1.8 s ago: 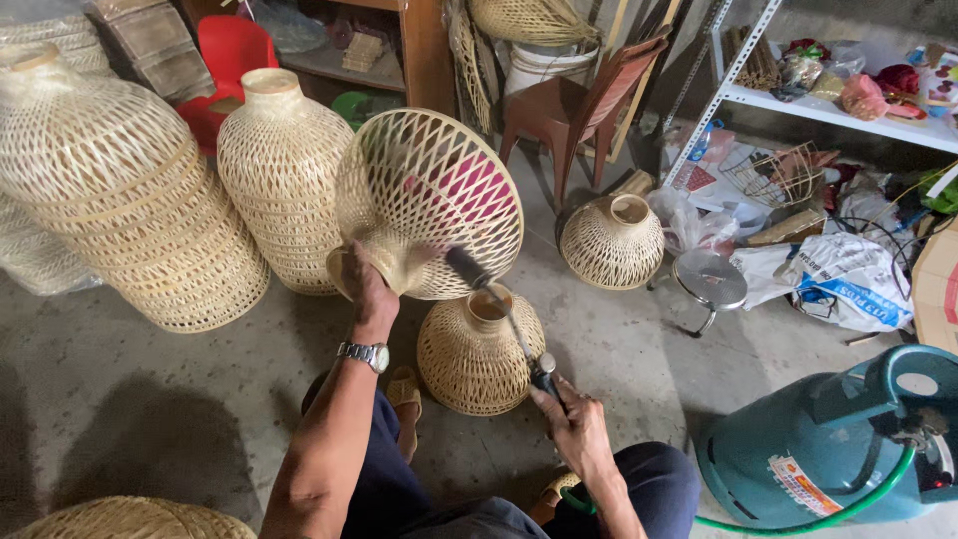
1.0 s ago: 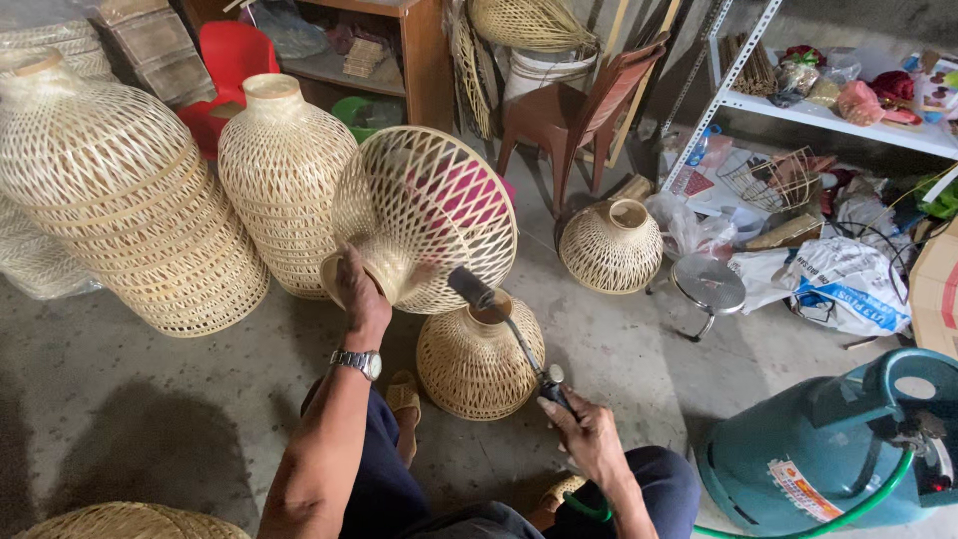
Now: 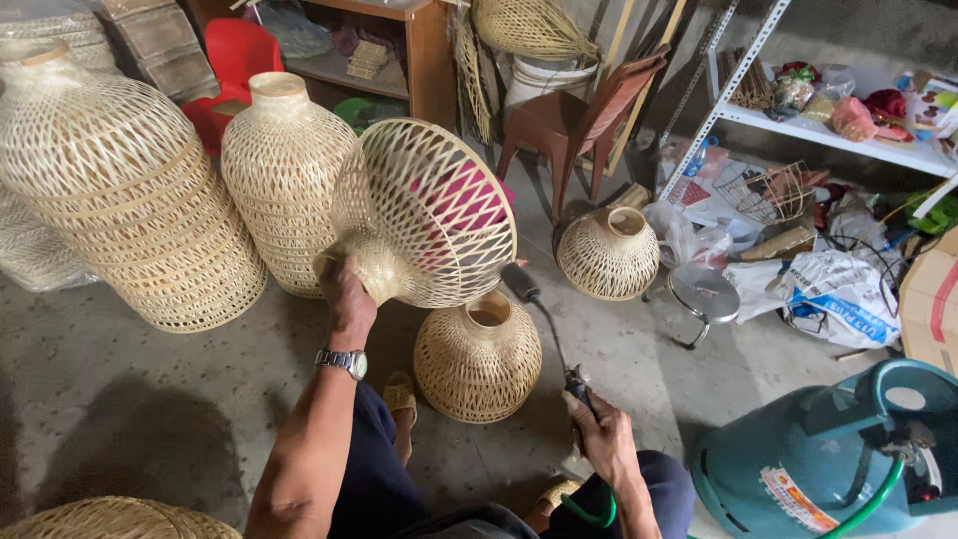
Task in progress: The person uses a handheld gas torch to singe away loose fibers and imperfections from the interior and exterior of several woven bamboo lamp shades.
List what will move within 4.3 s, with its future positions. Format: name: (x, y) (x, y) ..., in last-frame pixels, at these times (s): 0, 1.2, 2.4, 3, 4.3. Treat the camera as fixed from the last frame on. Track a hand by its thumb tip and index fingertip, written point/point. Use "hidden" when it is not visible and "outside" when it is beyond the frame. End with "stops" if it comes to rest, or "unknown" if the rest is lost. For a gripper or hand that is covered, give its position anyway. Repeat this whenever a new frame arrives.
flared woven bamboo lamp shade: (421, 216) (434, 224) (435, 239) (418, 204) (452, 249)
handheld gas torch: (552, 334) (534, 332) (513, 339) (554, 319) (624, 324)
left hand: (344, 250)/(348, 239) (391, 259)/(393, 254) (387, 264)/(392, 267) (389, 272)/(386, 272) (382, 264)/(391, 259)
right hand: (569, 399)/(566, 407) (549, 398)/(553, 385) (541, 411)/(549, 395) (570, 380)/(570, 396) (668, 383)/(671, 411)

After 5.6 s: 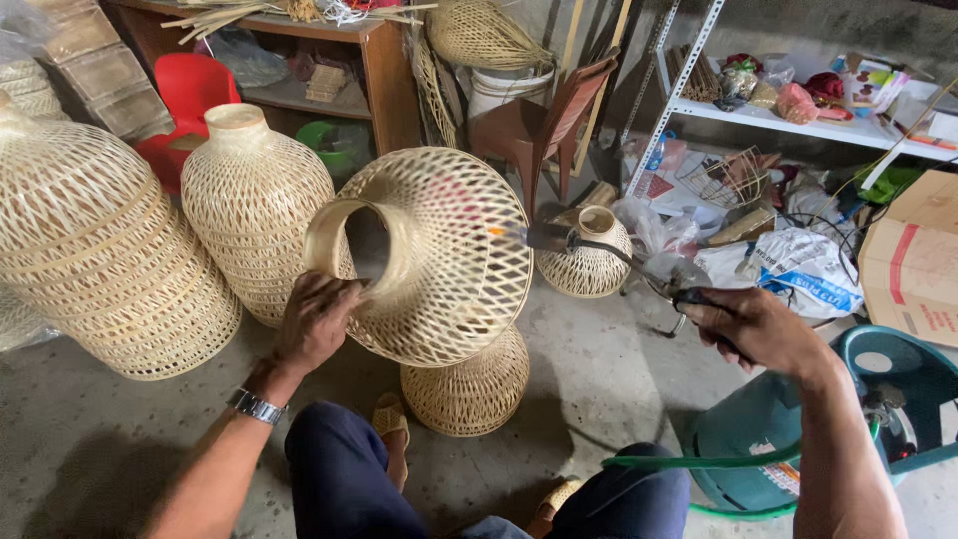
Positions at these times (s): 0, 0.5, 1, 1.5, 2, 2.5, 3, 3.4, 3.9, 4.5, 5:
flared woven bamboo lamp shade: (430, 256) (492, 291) (532, 328) (473, 278) (409, 222) (395, 212) (400, 201) (397, 200) (396, 212) (424, 244) (430, 258)
handheld gas torch: (629, 265) (628, 202) (596, 221) (613, 230) (542, 306) (524, 313) (531, 294) (495, 305) (540, 276) (543, 274) (612, 244)
left hand: (356, 303)/(366, 286) (408, 359)/(400, 350) (446, 406)/(460, 388) (404, 335)/(420, 341) (361, 299)/(366, 306) (371, 293)/(379, 309) (379, 291)/(377, 304) (384, 293)/(380, 288) (368, 299)/(370, 291) (375, 309)/(378, 297) (367, 325)/(378, 307)
right hand: (688, 309)/(698, 333) (636, 258)/(631, 271) (600, 276)/(603, 292) (623, 308)/(627, 314) (582, 371)/(589, 373) (553, 385)/(560, 386) (554, 374)/(562, 364) (541, 368)/(553, 347) (570, 340)/(581, 327) (591, 330)/(597, 339) (656, 281)/(666, 298)

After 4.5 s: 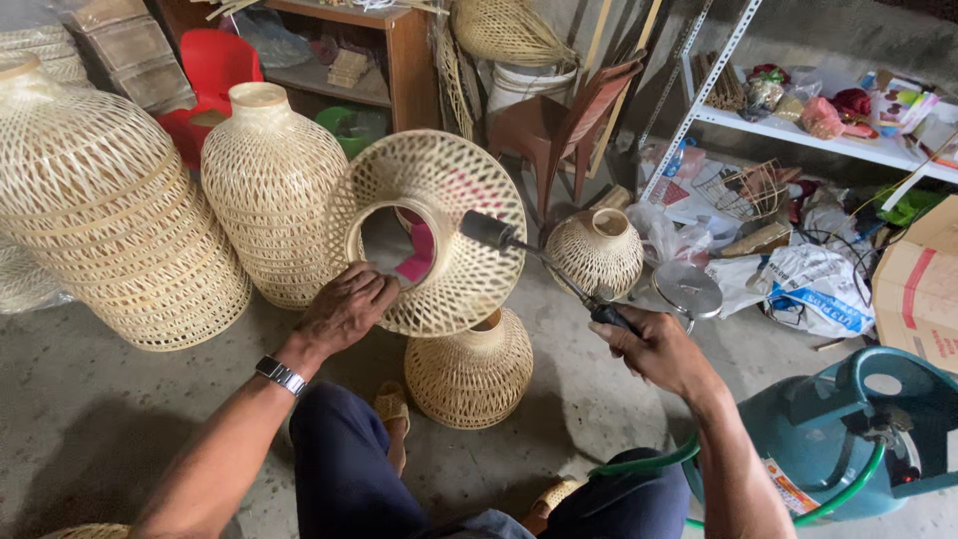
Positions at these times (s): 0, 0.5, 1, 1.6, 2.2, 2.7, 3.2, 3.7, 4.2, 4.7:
flared woven bamboo lamp shade: (436, 234) (442, 248) (445, 308) (404, 277) (387, 201) (382, 205) (409, 205) (423, 236) (421, 300) (445, 292)
handheld gas torch: (554, 269) (624, 243) (672, 256) (651, 260) (633, 288) (604, 284) (587, 281) (621, 273) (652, 266) (605, 252)
left hand: (384, 296)/(387, 284) (376, 311)/(388, 294) (328, 291)/(340, 273) (336, 323)/(341, 304) (338, 285)/(339, 268) (323, 279)/(325, 272) (320, 255)/(323, 248) (330, 228)/(332, 209) (327, 246)/(335, 231) (367, 296)/(382, 275)
right hand: (599, 327)/(604, 337) (667, 281)/(676, 299) (737, 302)/(740, 329) (706, 301)/(715, 330) (689, 332)/(697, 359) (653, 335)/(663, 360) (643, 332)/(657, 355) (685, 325)/(680, 325) (713, 307)/(721, 339) (651, 314)/(658, 334)

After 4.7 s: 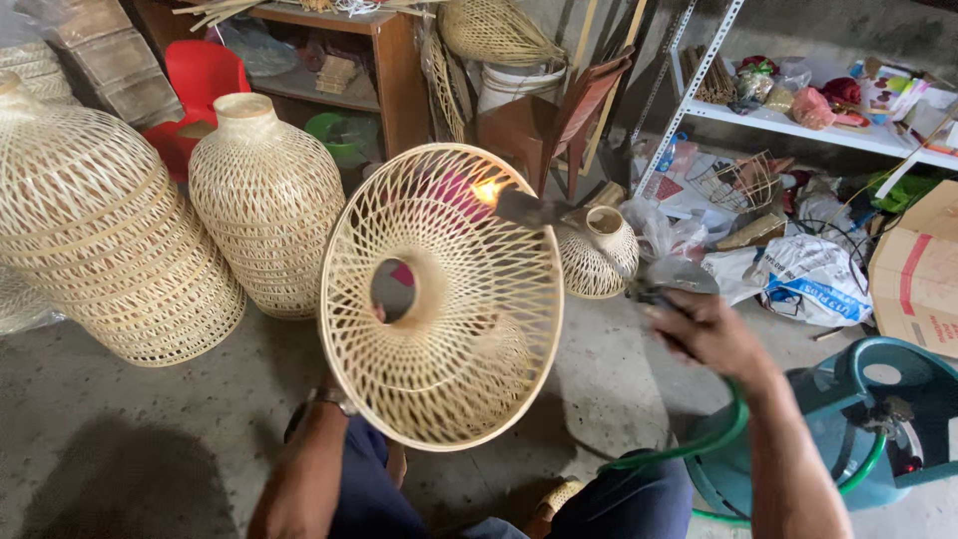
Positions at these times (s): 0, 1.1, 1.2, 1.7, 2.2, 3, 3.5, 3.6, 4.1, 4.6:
flared woven bamboo lamp shade: (442, 296) (515, 408) (515, 405) (472, 290) (458, 258) (447, 231) (438, 216) (432, 210) (429, 198) (461, 216)
handheld gas torch: (602, 255) (609, 274) (610, 269) (538, 273) (547, 279) (553, 254) (567, 288) (569, 302) (554, 300) (534, 293)
left hand: (363, 302)/(377, 281) (382, 389)/(402, 375) (402, 391)/(407, 380) (361, 299)/(335, 264) (349, 284)/(324, 250) (351, 284)/(328, 246) (344, 280)/(315, 243) (336, 273)/(305, 235) (320, 232)/(293, 191) (329, 227)/(312, 198)
right hand: (649, 316)/(657, 336) (612, 344)/(632, 341) (612, 344)/(632, 342) (580, 346)/(588, 328) (561, 342)/(577, 341) (561, 313)/(575, 319) (580, 357)/(595, 354) (587, 373)/(601, 365) (580, 360)/(592, 348) (576, 336)/(586, 320)

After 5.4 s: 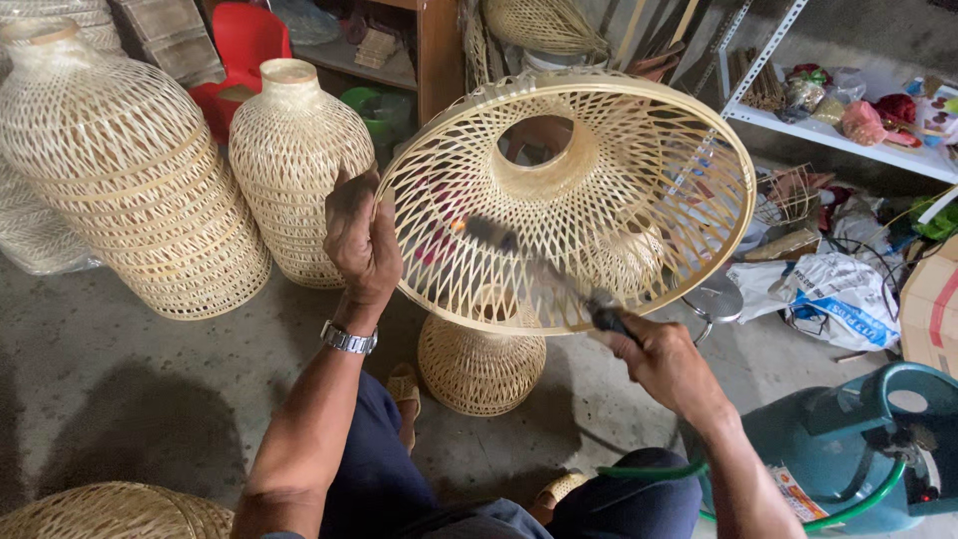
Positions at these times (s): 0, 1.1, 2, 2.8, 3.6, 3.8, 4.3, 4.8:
flared woven bamboo lamp shade: (564, 204) (570, 209) (529, 206) (538, 217) (529, 226) (541, 226) (517, 209) (524, 237)
handheld gas torch: (551, 275) (556, 236) (586, 281) (527, 281) (608, 270) (564, 233) (589, 324) (560, 229)
left hand: (387, 199)/(378, 176) (402, 218)/(391, 186) (393, 236)/(380, 206) (405, 243)/(393, 216) (407, 252)/(392, 225) (414, 249)/(402, 220) (388, 237)/(374, 212) (398, 247)/(390, 219)
right hand: (606, 339)/(609, 322) (590, 320)/(601, 299) (584, 358)/(588, 350) (547, 353)/(552, 334) (611, 342)/(611, 355) (586, 321)/(593, 301) (604, 397)/(612, 383) (585, 320)/(592, 299)

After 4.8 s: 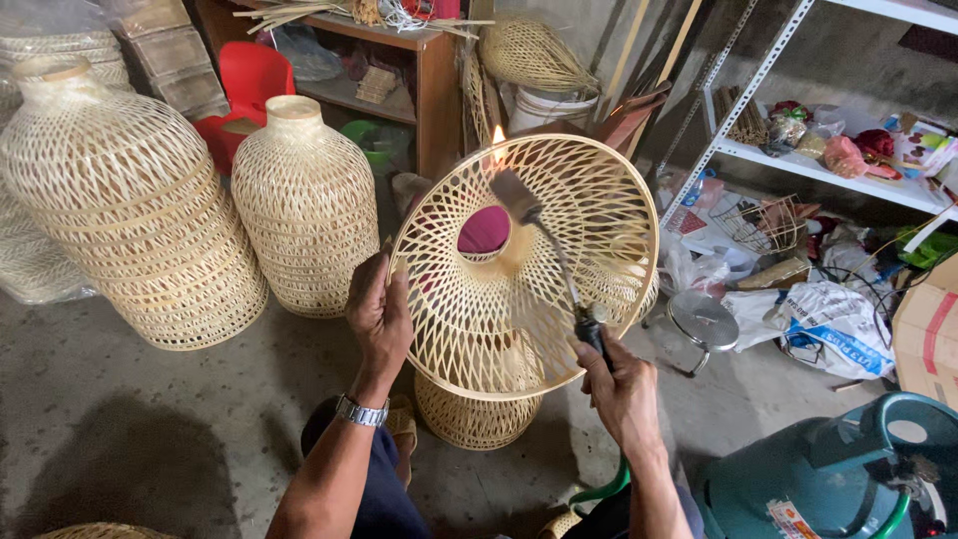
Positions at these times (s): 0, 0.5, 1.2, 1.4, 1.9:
flared woven bamboo lamp shade: (524, 266) (497, 240) (490, 257) (485, 244) (504, 287)
handheld gas torch: (558, 259) (558, 360) (599, 307) (524, 360) (506, 295)
left hand: (402, 274)/(395, 247) (379, 266)/(365, 240) (373, 278)/(361, 252) (372, 270)/(355, 243) (391, 295)/(385, 272)
right hand: (583, 347)/(590, 327) (577, 430)/(583, 419) (606, 378)/(618, 377) (553, 416)/(562, 402) (541, 367)/(551, 344)

